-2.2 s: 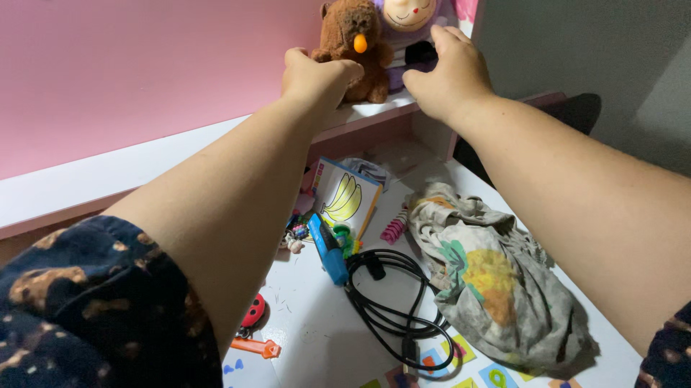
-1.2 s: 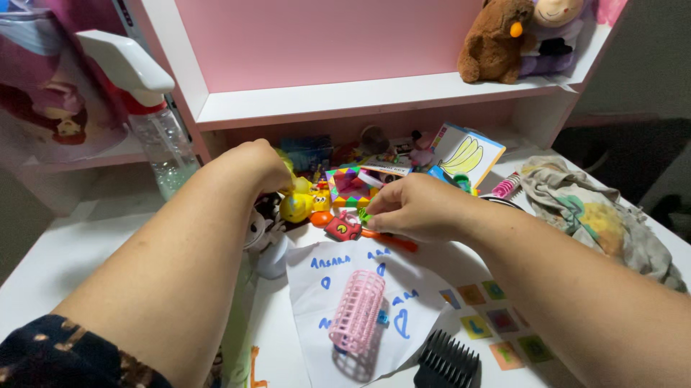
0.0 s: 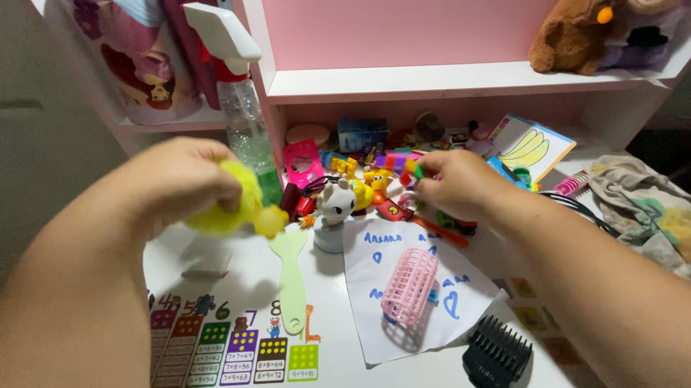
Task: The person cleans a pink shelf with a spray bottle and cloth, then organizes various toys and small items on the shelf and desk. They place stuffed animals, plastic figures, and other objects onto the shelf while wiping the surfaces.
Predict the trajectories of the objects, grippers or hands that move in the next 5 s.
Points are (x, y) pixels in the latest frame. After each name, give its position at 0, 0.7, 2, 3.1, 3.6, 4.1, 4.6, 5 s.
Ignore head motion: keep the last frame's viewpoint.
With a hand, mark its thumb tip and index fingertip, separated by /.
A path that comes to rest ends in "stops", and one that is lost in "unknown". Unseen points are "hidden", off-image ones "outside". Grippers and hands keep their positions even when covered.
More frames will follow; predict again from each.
yellow pompom keychain: (229, 200) (260, 218) stops
white dragon figurine: (335, 211) (335, 211) (394, 44) (499, 35) (509, 26) stops
yellow duck toy: (361, 194) (361, 194) (419, 107) (528, 86) (543, 68) (559, 49) (538, 54) (536, 54)
multicolored snake puzzle: (408, 167) (463, 182) stops
left hand: (237, 196)/(249, 185) (341, 241)/(316, 205) (349, 115)/(342, 101) (392, 156)/(388, 147) (386, 164)/(385, 156) (389, 163)/(388, 157) (392, 169)/(389, 160) (407, 177)/(397, 160)
right hand: (418, 186)/(417, 169) (378, 207)/(367, 169) (377, 90)/(399, 66) (495, 80)/(512, 61) (501, 68)/(511, 53) (578, 38)/(573, 28) (554, 55)/(549, 24) (550, 139)/(558, 128)

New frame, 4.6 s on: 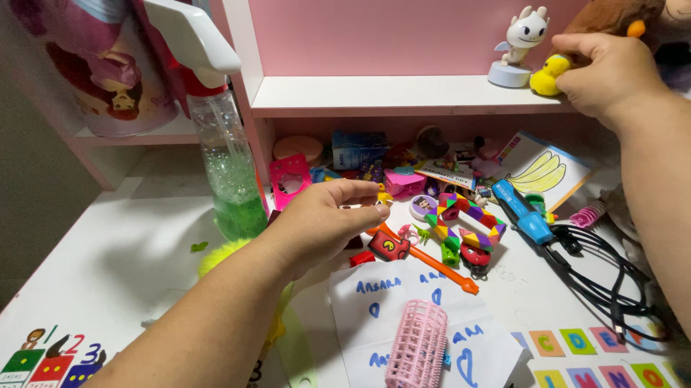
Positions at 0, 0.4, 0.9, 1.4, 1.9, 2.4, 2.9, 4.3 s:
banana flashcard: (540, 172) (534, 170) (649, 180) hidden hidden hidden hidden hidden
strawberry word flashcard: (446, 176) (446, 176) (464, 180) (525, 121) (498, 284) stops
blue highlighter: (521, 212) (521, 212) (521, 212) (515, 210) (458, 192) (221, 212) (67, 18) hidden
left hand: (385, 210)/(381, 193) (403, 219)/(390, 193) (411, 197)/(428, 184) (455, 174)/(468, 149) (395, 247)/(396, 190) (209, 242)/(212, 208) (50, 29)/outside outside
right hand: (565, 76)/(561, 40) (558, 167)/(566, 154) (676, 193)/(677, 186) (518, 246)/(536, 236) (492, 189)/(476, 169) (223, 190)/(214, 144) (100, 139)/(101, 48) (162, 212)/(166, 169)

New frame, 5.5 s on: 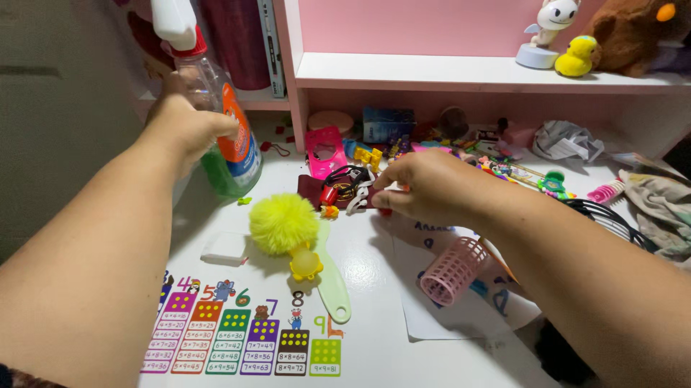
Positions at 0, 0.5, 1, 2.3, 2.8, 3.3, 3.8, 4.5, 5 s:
spray bottle with green liquid: (216, 119) (232, 114) stops
maroon school tie: (315, 191) (325, 188) (362, 106) outside outside outside hidden outside outside
black hair ties: (348, 181) (346, 181) (450, 175) hidden (448, 182) stops
left hand: (237, 132)/(203, 76) (313, 175)/(305, 158) (317, 106)/(320, 97) outside outside outside outside outside outside
right hand: (375, 205)/(376, 199) (357, 201)/(348, 188) (443, 181)/(447, 143) (690, 327)/(663, 261) outside outside unknown

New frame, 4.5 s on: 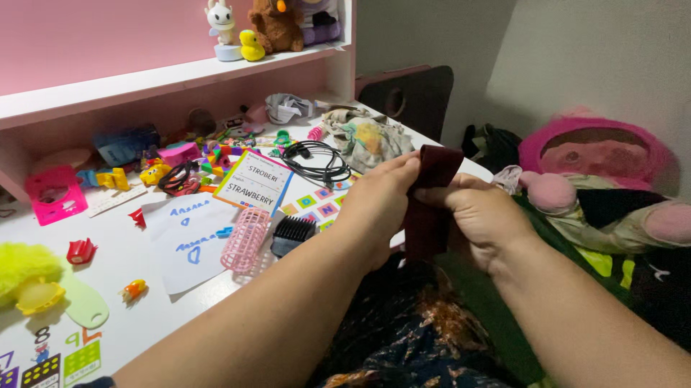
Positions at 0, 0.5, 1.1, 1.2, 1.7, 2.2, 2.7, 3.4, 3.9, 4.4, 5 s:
strawberry word flashcard: (254, 183) (254, 183) (254, 183) (254, 183) (254, 183) (268, 194) hidden hidden hidden hidden hidden
maroon school tie: (431, 202) (503, 223) hidden hidden hidden hidden hidden hidden hidden hidden hidden
pink hair roller: (245, 239) (245, 239) (219, 211) (187, 226) (129, 253) (58, 275) stops
black clipper comb: (292, 235) (292, 235) (283, 232) (290, 215) (290, 173) hidden hidden hidden hidden hidden hidden
white paper with blue writing: (197, 239) (197, 239) (197, 239) (197, 239) (161, 215) (193, 226) stops
black hair ties: (178, 178) (178, 178) (178, 178) (178, 178) (178, 178) (178, 178) (163, 174) (141, 250) stops
hot pink plastic frame: (56, 194) (56, 194) (56, 194) (56, 194) (56, 194) (56, 194) (56, 194) (40, 181) (24, 219) outside outside
blue cardboard box: (127, 145) (127, 145) (127, 145) (127, 145) (127, 145) (127, 145) (127, 145) (127, 145) (120, 147) (66, 185) (74, 235)
left hand: (418, 162)/(436, 158) (393, 210)/(385, 196) (192, 219)/(193, 194) (154, 218)/(158, 196) (144, 215)/(131, 177) (121, 231)/(144, 218) (22, 247)/(29, 223) (81, 204)/(66, 182) (56, 244)/(39, 247) (24, 221)/(37, 208) (49, 229)/(73, 217)
right hand: (426, 191)/(422, 186) (500, 209)/(522, 201) (269, 255)/(268, 229) (283, 234)/(283, 216) (189, 224)/(190, 197) (238, 185)/(246, 179) (174, 179)/(173, 171) (89, 179)/(92, 162) (142, 159)/(138, 135) (89, 207)/(95, 173) (121, 177)/(128, 159)

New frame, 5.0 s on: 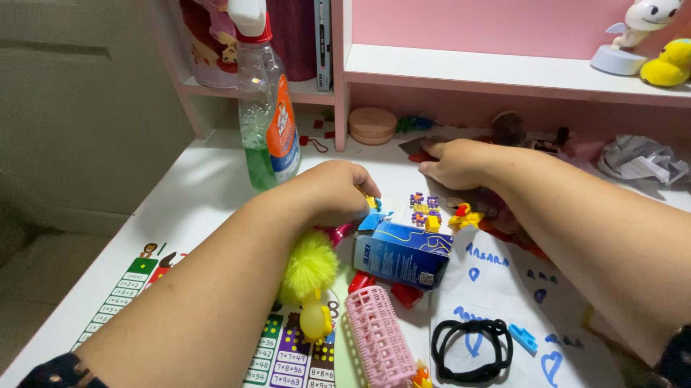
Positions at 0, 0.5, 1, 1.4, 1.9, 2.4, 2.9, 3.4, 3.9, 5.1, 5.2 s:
red and yellow comb: (421, 149) (424, 197) stops
round pink powder compact: (373, 125) (374, 124) (351, 171) (368, 183) (352, 180) hidden hidden hidden (324, 183) stops
green and blue palm toy: (415, 124) (415, 124) (415, 124) (409, 127) (385, 198) stops
small clear round jar: (509, 128) (509, 128) (509, 128) (509, 128) (509, 128) (485, 151) (450, 185) (345, 155) (211, 199) (220, 213) (220, 213)
left hand: (357, 213)/(373, 204) (355, 214)/(384, 197) (347, 188)/(355, 142) (368, 195)/(369, 173) (352, 186)/(346, 170) (349, 182)/(347, 168) (354, 186)/(352, 163) (371, 182)/(355, 147) (236, 211)/(210, 193) (554, 287)/(532, 241) (561, 277)/(528, 246)
right hand: (416, 168)/(424, 145) (389, 155)/(385, 131) (368, 186)/(359, 171) (416, 128)/(408, 113) (391, 183)/(379, 161) (491, 138)/(481, 127) (446, 203)/(424, 174) (434, 155)/(438, 160) (545, 142)/(557, 140) (539, 129)/(532, 119) (520, 145)/(513, 138)

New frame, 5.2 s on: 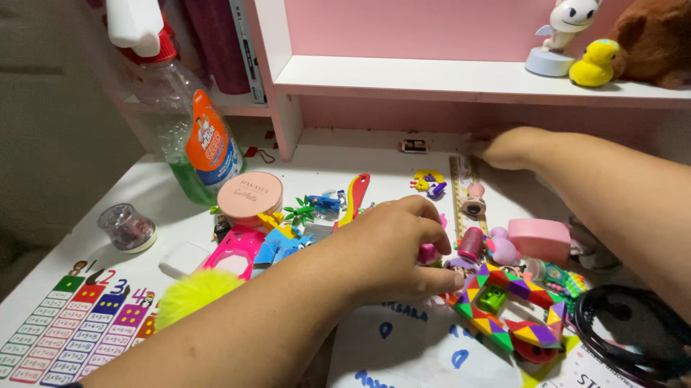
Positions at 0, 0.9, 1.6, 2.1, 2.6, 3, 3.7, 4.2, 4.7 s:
multicolored snake puzzle: (507, 307) (507, 307) (507, 307) (507, 307) (507, 307) (515, 355) outside stops
banana flashcard: hidden hidden hidden hidden (635, 229) (635, 229) (681, 235) (650, 274) outside
crumpled white paper: (592, 246) (592, 246) (592, 246) (632, 265) (650, 339) stops
small patterned ruler: (464, 192) (464, 192) (464, 192) (464, 192) (488, 185) hidden hidden hidden hidden
clear plastic lid: hidden hidden hidden (635, 156) (635, 156) (627, 164) (677, 213) outside outside
left hand: (457, 289)/(437, 256) (439, 277)/(409, 267) (443, 239)/(412, 226) (503, 211)/(482, 173) (514, 229)/(473, 224) (503, 251)/(452, 230) (497, 274)/(441, 236) (549, 282)/(533, 217) (623, 230)/(618, 205)
right hand: (468, 149)/(464, 142) (418, 165)/(428, 155) (553, 172)/(566, 179) (611, 237)/(604, 206) (632, 198)/(623, 196) (623, 197)/(626, 184) outside outside/(669, 307) outside

